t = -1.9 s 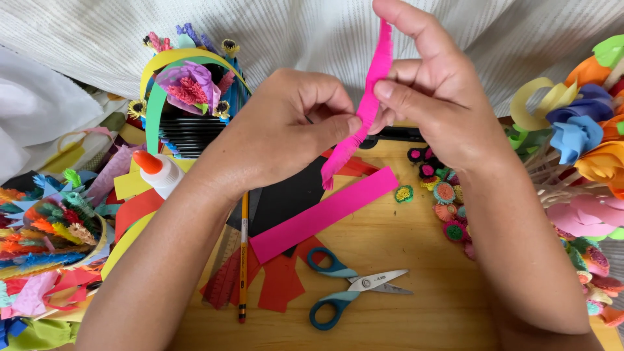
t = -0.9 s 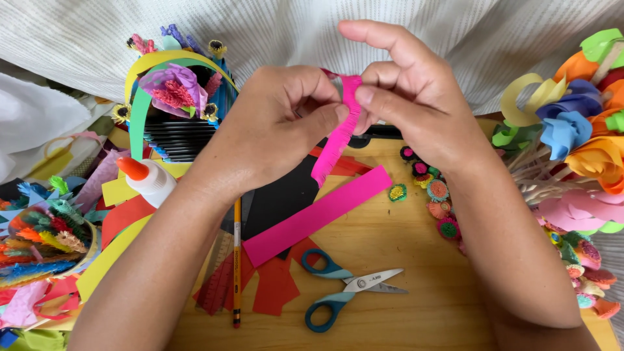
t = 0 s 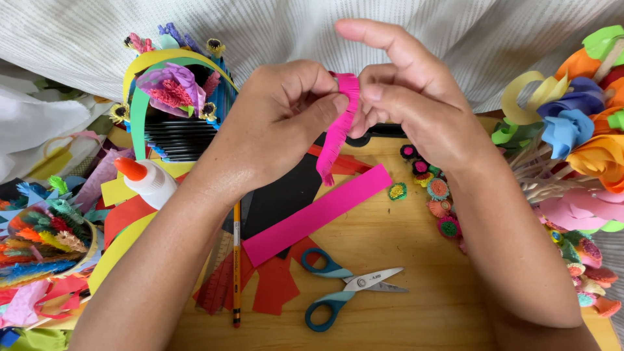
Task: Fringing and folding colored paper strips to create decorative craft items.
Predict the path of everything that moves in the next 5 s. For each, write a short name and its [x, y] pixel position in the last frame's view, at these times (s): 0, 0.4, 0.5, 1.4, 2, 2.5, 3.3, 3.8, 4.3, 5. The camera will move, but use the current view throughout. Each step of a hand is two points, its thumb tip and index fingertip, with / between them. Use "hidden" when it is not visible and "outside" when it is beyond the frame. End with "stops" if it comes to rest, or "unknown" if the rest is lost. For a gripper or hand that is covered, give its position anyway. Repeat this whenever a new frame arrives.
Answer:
fringed pink paper strip: [349, 105] [348, 103] [347, 103] [343, 123] [341, 131] [336, 119] [343, 153] [325, 189] [353, 170] [321, 166]
left hand: [347, 98]/[345, 120] [344, 97]/[344, 116] [343, 96]/[342, 117] [343, 98]/[348, 124] [341, 111]/[347, 123] [339, 139]/[344, 109] [360, 165]/[359, 161] [335, 201]/[326, 165] [373, 230]/[347, 167] [335, 235]/[304, 170]
right hand: [364, 92]/[338, 27] [352, 111]/[341, 25] [356, 100]/[338, 27] [354, 108]/[346, 24] [351, 123]/[339, 93] [344, 131]/[334, 130] [375, 167]/[373, 160] [357, 201]/[359, 192] [438, 170]/[443, 166] [371, 202]/[378, 199]

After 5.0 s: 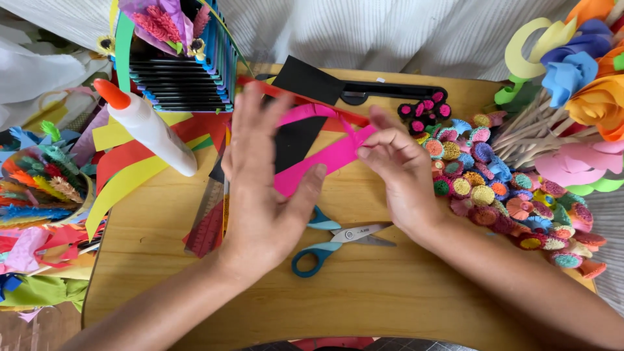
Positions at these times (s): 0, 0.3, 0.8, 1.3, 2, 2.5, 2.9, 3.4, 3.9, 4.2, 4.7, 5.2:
fringed pink paper strip: [310, 111] [283, 120] [273, 121] [271, 128] [274, 131] stops
left hand: [317, 170]/[286, 98] [342, 161]/[350, 128] [357, 145]/[359, 131] [341, 131]/[338, 133] [348, 137]/[338, 145] [351, 134]/[337, 141] [349, 136]/[340, 142] [351, 139]/[338, 146] [354, 142]/[345, 147] [349, 138]/[341, 145] [354, 142]/[343, 145] [354, 136]/[338, 143]
right hand: [361, 151]/[367, 147] [350, 153]/[355, 146] [357, 144]/[359, 136] [359, 143]/[359, 130] [361, 145]/[357, 137] [360, 145]/[357, 136] [359, 145]/[357, 137] [360, 143]/[357, 138] [357, 143]/[358, 142] [354, 146]/[354, 140] [352, 148]/[355, 142] [362, 145]/[359, 137]

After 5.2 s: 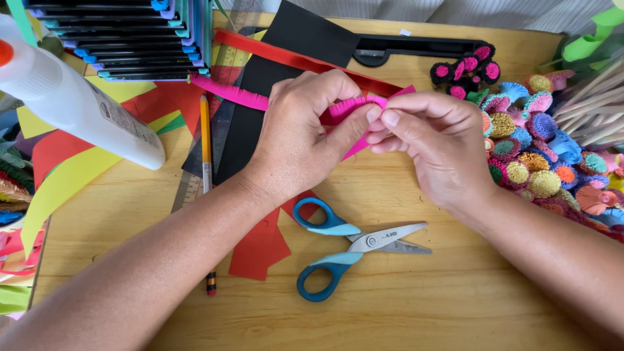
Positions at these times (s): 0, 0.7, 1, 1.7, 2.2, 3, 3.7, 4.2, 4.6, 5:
fringed pink paper strip: [266, 103] [269, 104] [269, 105] [269, 106] [268, 105] [268, 105] [359, 136] [363, 133] [359, 124] [351, 191]
left hand: [381, 106]/[357, 117] [378, 111]/[369, 116] [377, 114]/[368, 118] [378, 112]/[370, 112] [379, 114]/[368, 119] [376, 115]/[370, 118] [356, 144]/[364, 99] [392, 134]/[400, 118] [380, 114]/[381, 118] [397, 53]/[394, 64]
right hand: [386, 118]/[381, 108] [377, 120]/[375, 111] [376, 120]/[377, 114] [385, 119]/[381, 106] [379, 127]/[382, 114] [378, 123]/[380, 113] [402, 107]/[406, 104] [387, 136]/[396, 134] [393, 138]/[387, 103] [399, 223]/[337, 137]

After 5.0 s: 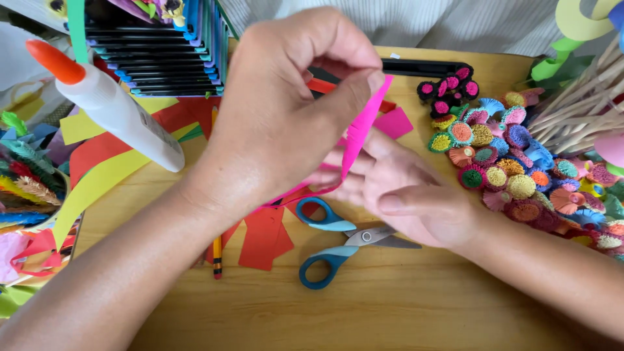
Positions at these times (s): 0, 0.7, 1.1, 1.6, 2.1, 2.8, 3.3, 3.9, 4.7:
fringed pink paper strip: [341, 179] [363, 191] [361, 195] [365, 200] [375, 198] [379, 198] [380, 207] [382, 207] [389, 206]
left hand: [374, 75]/[371, 83] [375, 108]/[373, 115] [374, 122]/[375, 123] [362, 117]/[365, 129] [363, 135]/[358, 137] [358, 132]/[348, 133] [372, 119]/[363, 141] [358, 135]/[350, 135] [350, 117]/[350, 122]
right hand: [380, 206]/[332, 140] [398, 115]/[386, 111] [378, 125]/[377, 124] [371, 131]/[370, 125] [367, 139]/[369, 135] [367, 139]/[367, 136] [371, 138]/[367, 132] [366, 138]/[365, 143] [364, 141]/[362, 137]

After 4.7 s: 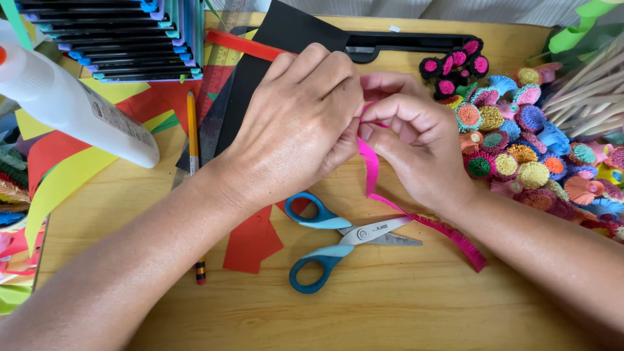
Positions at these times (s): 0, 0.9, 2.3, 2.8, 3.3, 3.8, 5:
fringed pink paper strip: [388, 203] [391, 202] [393, 202] [396, 201] [399, 204] [415, 221] [401, 209]
left hand: [343, 100]/[343, 107] [373, 107]/[364, 119] [355, 126]/[343, 122] [349, 111]/[344, 116] [376, 110]/[363, 122] [359, 125]/[351, 130] [348, 117]/[343, 126]
right hand: [360, 128]/[358, 124] [369, 117]/[361, 119] [366, 126]/[362, 129] [364, 122]/[360, 121] [374, 118]/[365, 118] [363, 124]/[362, 129] [364, 127]/[361, 128]

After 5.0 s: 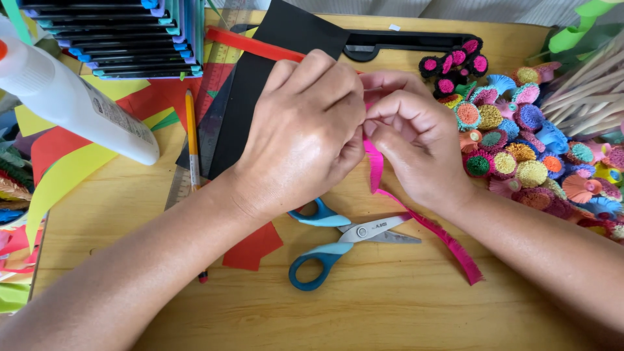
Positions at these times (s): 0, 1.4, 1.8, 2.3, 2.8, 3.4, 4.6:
left hand: [349, 113]/[344, 122] [346, 110]/[347, 106] [371, 93]/[350, 121] [356, 110]/[357, 116] [353, 116]/[348, 118] [350, 109]/[349, 113] [356, 108]/[347, 109]
right hand: [365, 123]/[362, 124] [364, 122]/[358, 122] [367, 113]/[364, 114] [371, 111]/[365, 112] [362, 120]/[362, 117] [363, 121]/[360, 119] [365, 123]/[357, 117]

